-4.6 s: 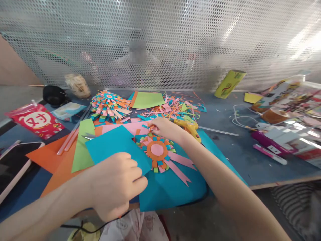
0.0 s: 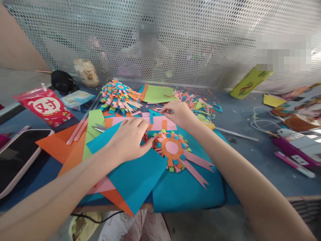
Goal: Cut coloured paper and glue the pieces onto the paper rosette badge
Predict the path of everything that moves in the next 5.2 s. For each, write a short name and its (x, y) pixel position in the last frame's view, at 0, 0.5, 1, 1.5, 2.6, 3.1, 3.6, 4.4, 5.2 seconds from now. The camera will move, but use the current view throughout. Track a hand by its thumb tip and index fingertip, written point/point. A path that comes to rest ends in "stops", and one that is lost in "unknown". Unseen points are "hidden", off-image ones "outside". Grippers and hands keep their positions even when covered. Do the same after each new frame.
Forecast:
large blue paper sheet: (128, 165) (128, 165) (128, 165) (128, 165) (126, 163) (111, 164) (101, 170) (124, 155) (146, 143)
scissors with yellow and red handles: (101, 129) (101, 129) (101, 129) (101, 129) (101, 129) (126, 131) (120, 131) (160, 106) (182, 106)
left hand: (152, 137)/(149, 133) (157, 145)/(147, 137) (143, 132)/(139, 131) (147, 137)/(141, 136) (129, 139)/(124, 121) (109, 140)/(106, 125) (97, 139)/(102, 114) (126, 118)/(130, 103) (137, 124)/(138, 114)
right hand: (166, 111)/(161, 113) (174, 114)/(165, 116) (174, 112)/(169, 116) (174, 109)/(173, 115) (160, 119)/(157, 123) (130, 140)/(137, 138) (140, 127)/(134, 127) (156, 123)/(162, 115) (168, 112)/(177, 113)

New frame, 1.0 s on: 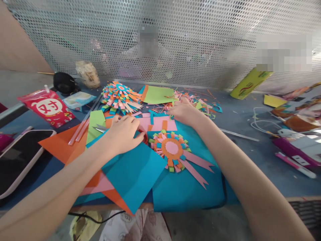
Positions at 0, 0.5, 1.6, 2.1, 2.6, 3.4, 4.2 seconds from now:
large blue paper sheet: (128, 165) (129, 165) (126, 163) (112, 164) (101, 169) (125, 155) (146, 143)
scissors with yellow and red handles: (101, 129) (101, 129) (101, 129) (126, 132) (120, 131) (159, 107) (182, 107)
left hand: (143, 132)/(139, 131) (147, 137)/(141, 136) (129, 139)/(125, 121) (109, 140)/(106, 125) (98, 139)/(103, 115) (126, 118)/(130, 104) (137, 124)/(138, 115)
right hand: (174, 112)/(169, 117) (174, 109)/(172, 116) (160, 119)/(157, 124) (130, 140)/(137, 139) (141, 128)/(134, 127) (155, 123)/(161, 115) (168, 113)/(177, 113)

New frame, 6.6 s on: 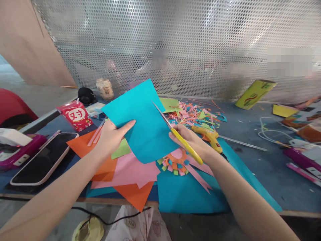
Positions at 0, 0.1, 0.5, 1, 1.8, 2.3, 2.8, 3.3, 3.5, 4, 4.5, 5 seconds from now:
large blue paper sheet: hidden (143, 123) (143, 124) (146, 131) (147, 136) (149, 139) (151, 146) (123, 159) (116, 144) (138, 158) stops
scissors with yellow and red handles: (173, 131) (173, 130) (172, 130) (173, 131) (173, 131) (172, 130) (173, 130) (175, 127) (181, 121) (205, 110) (202, 111) (184, 125)
right hand: (167, 132)/(171, 135) (167, 132)/(172, 135) (166, 132)/(173, 136) (168, 132)/(172, 136) (166, 131)/(173, 138) (163, 132)/(172, 137) (163, 131)/(170, 135) (167, 128)/(174, 134) (172, 121)/(178, 127) (199, 105)/(199, 117) (192, 110)/(199, 114) (170, 133)/(182, 125)

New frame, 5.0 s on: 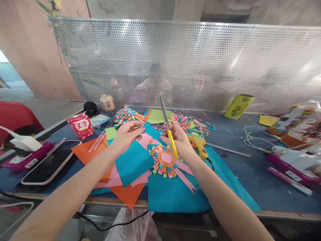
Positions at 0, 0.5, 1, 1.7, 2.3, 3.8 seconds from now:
scissors with yellow and red handles: (169, 131) (162, 136) (158, 140) stops
small blue paper rectangle: (149, 129) (140, 128) (134, 125) (134, 125) (135, 126) (139, 132)
left hand: (146, 128)/(144, 124) (145, 130)/(140, 134) (140, 128)/(137, 130) (140, 129)/(137, 132) (140, 129)/(137, 133) (145, 135)/(140, 137)
right hand: (158, 138)/(168, 132) (153, 140)/(161, 138) (151, 144)/(161, 144) (150, 146)/(161, 145) stops

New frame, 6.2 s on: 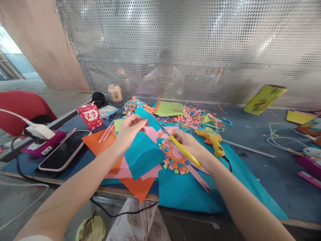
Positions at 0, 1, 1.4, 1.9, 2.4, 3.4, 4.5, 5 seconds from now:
small blue paper rectangle: (148, 119) (149, 120) (149, 120) (151, 122) (153, 124) (155, 127) (141, 114) (144, 115)
left hand: (149, 119)/(145, 123) (150, 120)/(146, 123) (150, 120)/(147, 124) (152, 122)/(148, 125) (154, 124)/(149, 128) (156, 126)/(150, 130) (146, 117)/(140, 117) (148, 119)/(141, 120)
right hand: (163, 140)/(175, 142) (162, 138)/(174, 141) (162, 138)/(174, 142) (161, 139)/(174, 142) (162, 139)/(173, 143) (161, 139)/(173, 143) (168, 133)/(178, 136) (165, 138)/(175, 139)

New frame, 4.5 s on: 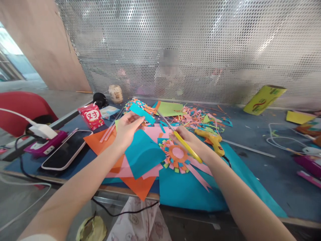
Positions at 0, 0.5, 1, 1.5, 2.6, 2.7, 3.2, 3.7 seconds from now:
small blue paper rectangle: (142, 114) (145, 115) (146, 116) (147, 116) stops
left hand: (147, 117)/(141, 117) (149, 119)/(142, 120) (149, 120)/(142, 121) stops
right hand: (169, 133)/(178, 136) (166, 138)/(176, 139) (164, 138)/(175, 140) (165, 138)/(176, 142) stops

